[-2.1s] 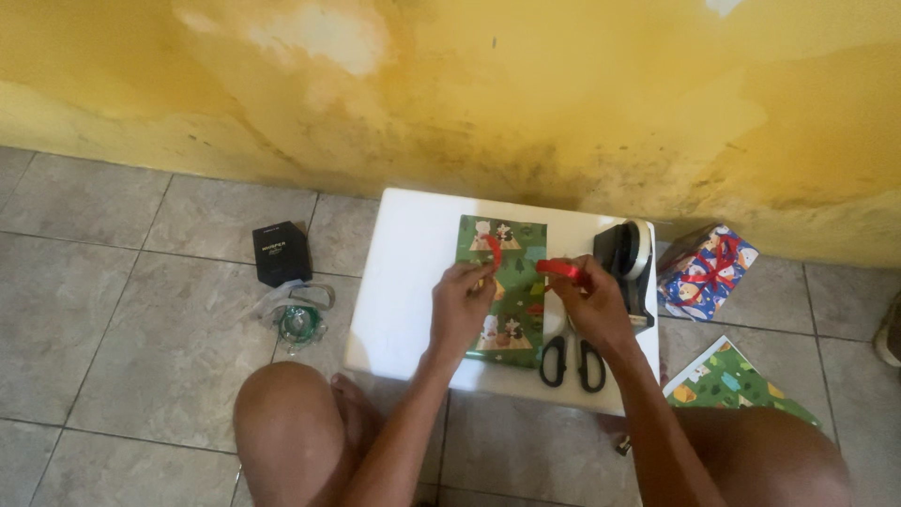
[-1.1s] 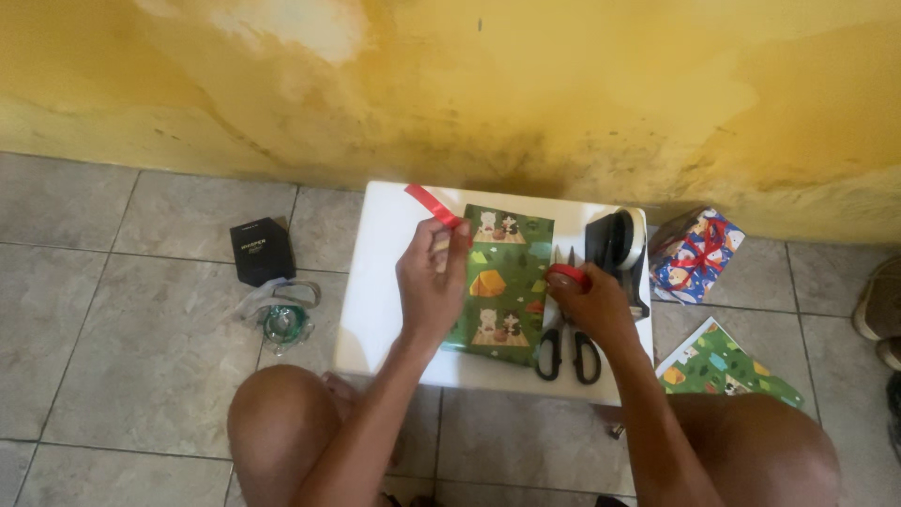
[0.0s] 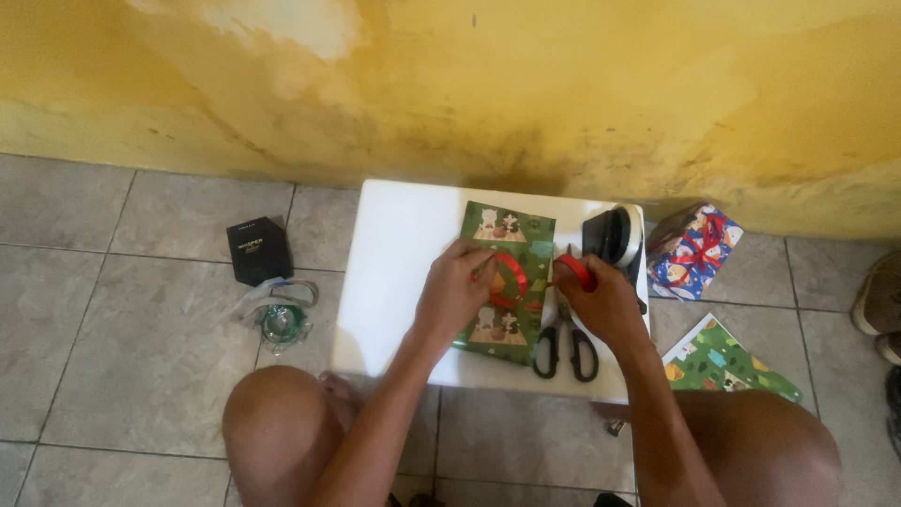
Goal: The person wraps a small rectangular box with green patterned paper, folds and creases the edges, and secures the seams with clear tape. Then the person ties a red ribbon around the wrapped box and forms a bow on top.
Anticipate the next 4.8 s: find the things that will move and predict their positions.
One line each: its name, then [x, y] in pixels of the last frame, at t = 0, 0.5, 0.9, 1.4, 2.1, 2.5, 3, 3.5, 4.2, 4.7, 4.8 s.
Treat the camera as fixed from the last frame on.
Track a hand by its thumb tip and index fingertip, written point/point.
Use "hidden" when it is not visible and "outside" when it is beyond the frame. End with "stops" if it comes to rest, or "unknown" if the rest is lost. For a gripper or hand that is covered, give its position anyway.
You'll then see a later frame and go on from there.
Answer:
red ribbon roll: [574, 270] [584, 272] [580, 274] [579, 276] [590, 273] [576, 256] [513, 227] [474, 236] [438, 250] stops
length of red ribbon: [517, 273] [506, 240] [472, 257] [490, 294] [529, 276] [508, 279] [515, 297] [519, 292] [514, 265] stops
left hand: [494, 262]/[497, 253] [480, 244]/[483, 244] [495, 234]/[497, 222] [462, 278]/[483, 239] [498, 250]/[504, 237] [517, 257]/[519, 246] [518, 278]/[527, 266] [507, 276]/[513, 260] [498, 279]/[498, 269] [483, 284]/[491, 276] [485, 279]/[489, 274]
right hand: [557, 277]/[567, 273] [564, 274]/[578, 275] [558, 281]/[575, 281] [556, 285]/[573, 278] [569, 278]/[577, 277] [563, 258]/[567, 263] [511, 229]/[507, 226] [481, 238]/[489, 245] [542, 251]/[547, 255] [545, 218]/[544, 198] [548, 234]/[546, 221]

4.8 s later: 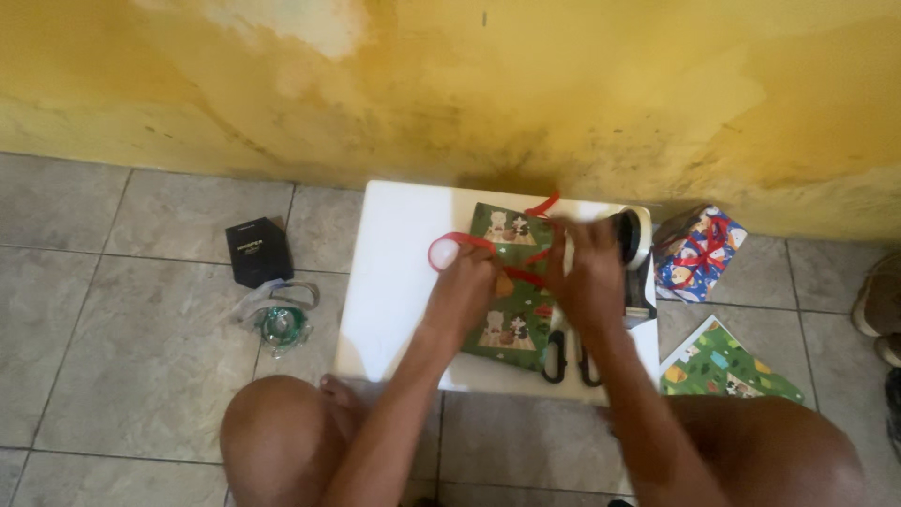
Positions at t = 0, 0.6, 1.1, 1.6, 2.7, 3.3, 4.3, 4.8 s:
length of red ribbon: [522, 273] [511, 258] [509, 263] [503, 275] [549, 279] [530, 273] [537, 274] [536, 277]
right hand: [558, 236]/[557, 222] [522, 277]/[521, 257] [516, 278]/[511, 260] [515, 271]/[512, 257] [615, 347]/[575, 347] [562, 292]/[563, 286] [574, 285]/[578, 299] [571, 285]/[573, 296]

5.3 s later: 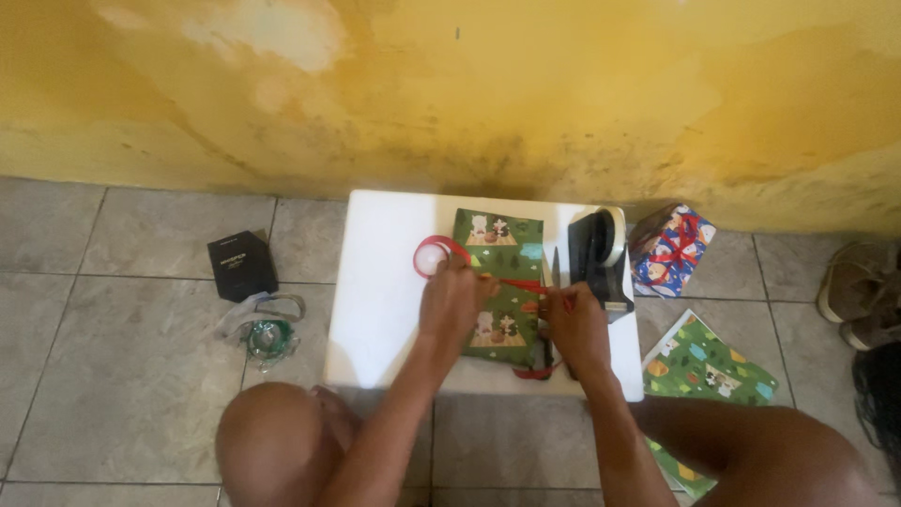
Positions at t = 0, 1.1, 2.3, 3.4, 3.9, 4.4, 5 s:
green patterned gift box: [496, 287] [496, 287] [501, 285] [531, 290] [535, 290] [523, 311] [537, 314]
red ribbon roll: [431, 259] [431, 259] [431, 259] [455, 273] [456, 278] [420, 161] [462, 227]
length of red ribbon: [521, 284] [496, 280] [501, 285] [522, 280] [528, 283] [512, 292] [551, 299]
left hand: [498, 285]/[476, 288] [487, 365]/[481, 352] [496, 282]/[466, 279] [452, 262]/[426, 250] [460, 280]/[447, 268] [441, 160]/[430, 151] [479, 218]/[480, 207]
right hand: [550, 289]/[553, 298] [459, 322]/[499, 277] [500, 316]/[504, 284] [548, 282]/[539, 286] [551, 283]/[542, 288] [533, 303]/[530, 318] [563, 299]/[561, 308]

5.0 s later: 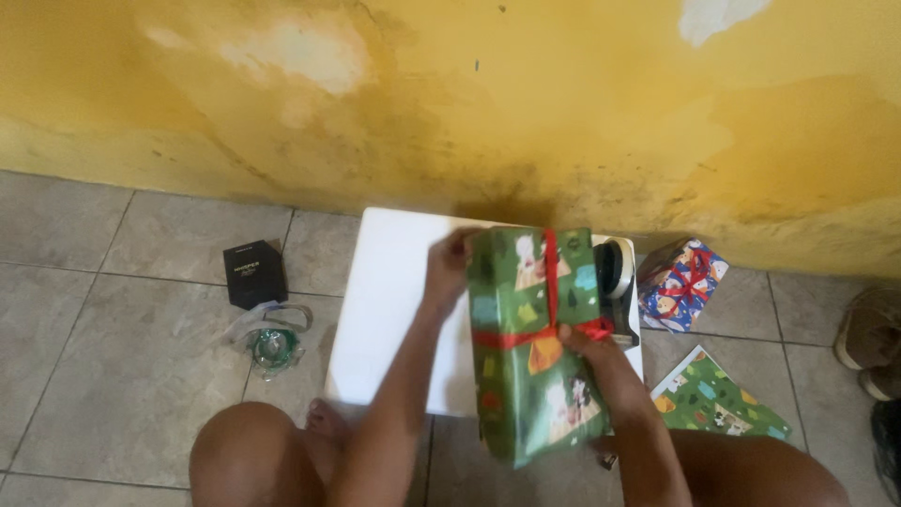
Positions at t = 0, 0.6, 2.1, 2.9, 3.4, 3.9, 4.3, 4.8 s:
green patterned gift box: [538, 341] [540, 263] [488, 310] [483, 321] stops
red ribbon roll: [467, 249] hidden [480, 288] [493, 284] [410, 290] stops
length of red ribbon: [552, 327] [545, 255] [484, 314] [490, 315] [484, 306] stops
left hand: [486, 241]/[487, 231] [510, 322]/[519, 307] [486, 265]/[497, 269] [495, 261]/[501, 270] [411, 273]/[418, 275] [418, 284]/[415, 278] [492, 348]/[491, 311] [498, 341]/[487, 316]
right hand: [564, 328]/[563, 336] [558, 261]/[540, 262] [497, 309]/[496, 317] [495, 315]/[495, 322] [491, 317]/[495, 329] [487, 314]/[500, 334] [499, 317]/[505, 329] [553, 379]/[571, 379]

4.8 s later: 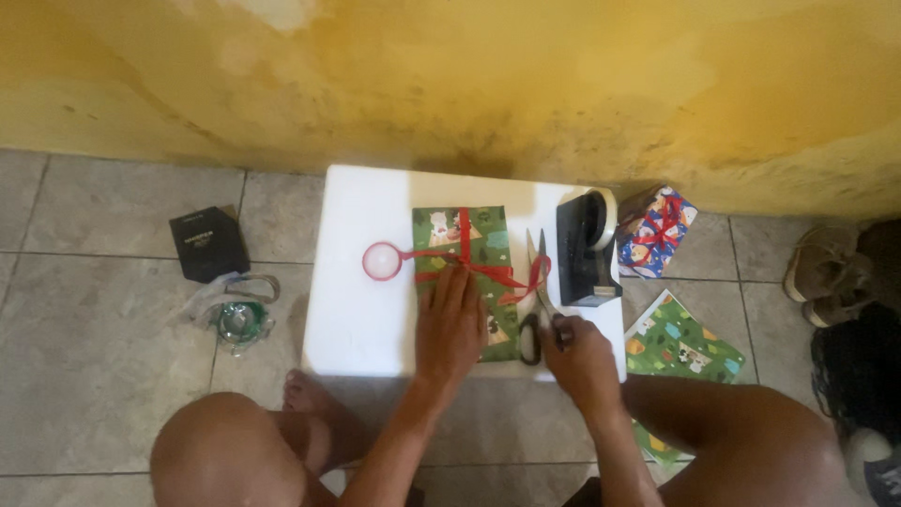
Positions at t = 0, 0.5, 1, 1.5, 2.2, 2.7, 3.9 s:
black-handled scissors: [543, 306] [555, 333] [542, 328] [415, 322] [415, 269] [419, 271] [550, 302]
left hand: [482, 298]/[470, 273] [488, 292]/[472, 271] [489, 295]/[474, 270] [483, 306]/[466, 275] [480, 305]/[469, 278] [478, 305]/[469, 279] [455, 274]/[451, 253]
right hand: [538, 331]/[555, 329] [552, 380]/[578, 390] [522, 348]/[506, 369] [391, 322]/[415, 332] [419, 286]/[427, 310] [442, 284]/[435, 292] [530, 320]/[534, 314]

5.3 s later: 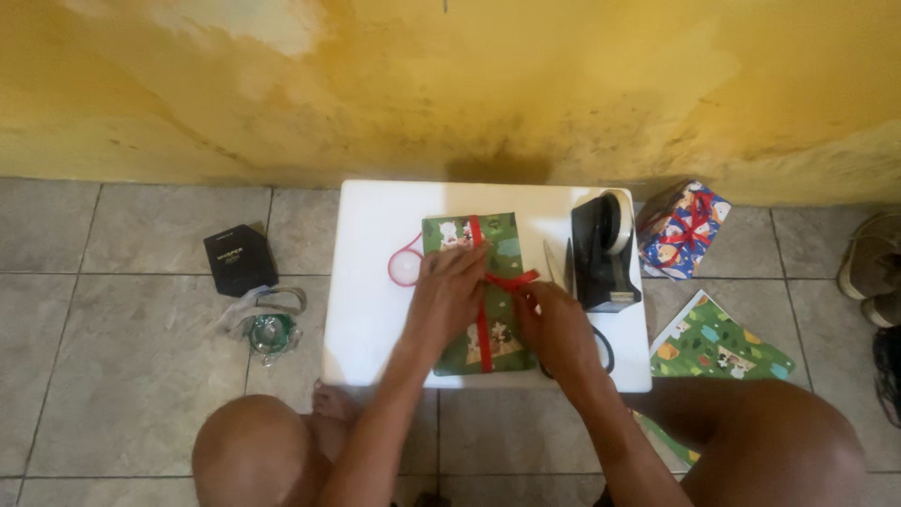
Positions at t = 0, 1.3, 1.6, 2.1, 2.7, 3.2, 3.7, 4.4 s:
left hand: [478, 283]/[488, 260] [470, 262]/[470, 268] [468, 267]/[466, 268] [470, 263]/[467, 261] [469, 262]/[472, 259] [467, 258]/[467, 250] [474, 257]/[472, 257] [458, 294]/[459, 299]
right hand: [521, 296]/[523, 293] [462, 315]/[464, 310] [459, 318]/[463, 309] [479, 292]/[485, 263] [485, 281]/[481, 266] [481, 285]/[481, 268] [480, 279]/[478, 263] [475, 267]/[477, 261]

